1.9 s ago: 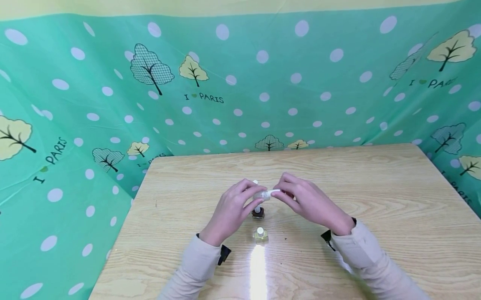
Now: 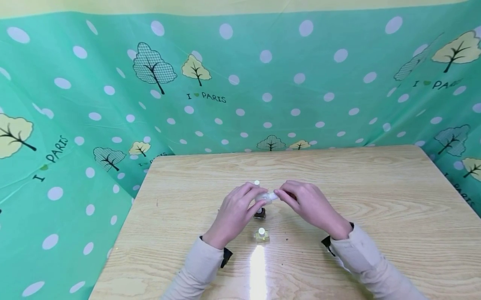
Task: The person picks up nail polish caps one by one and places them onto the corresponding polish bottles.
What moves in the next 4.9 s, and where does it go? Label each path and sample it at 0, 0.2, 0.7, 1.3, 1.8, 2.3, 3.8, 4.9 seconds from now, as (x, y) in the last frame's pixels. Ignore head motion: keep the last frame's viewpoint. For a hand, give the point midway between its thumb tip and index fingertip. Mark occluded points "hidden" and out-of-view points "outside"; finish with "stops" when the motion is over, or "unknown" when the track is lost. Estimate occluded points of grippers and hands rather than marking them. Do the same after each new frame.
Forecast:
clear nail polish bottle: (262, 198) (262, 198) (262, 200) (264, 199) (263, 198) (261, 193) (253, 175) (252, 179)
white nail polish cap: (274, 196) (273, 196) (276, 197) (277, 196) (277, 195) (275, 189) (259, 170) (253, 173)
left hand: (264, 198) (264, 199) (263, 200) (265, 200) (264, 199) (263, 195) (249, 176) (247, 180)
right hand: (276, 198) (274, 198) (272, 202) (272, 201) (272, 199) (270, 193) (274, 185) (282, 198)

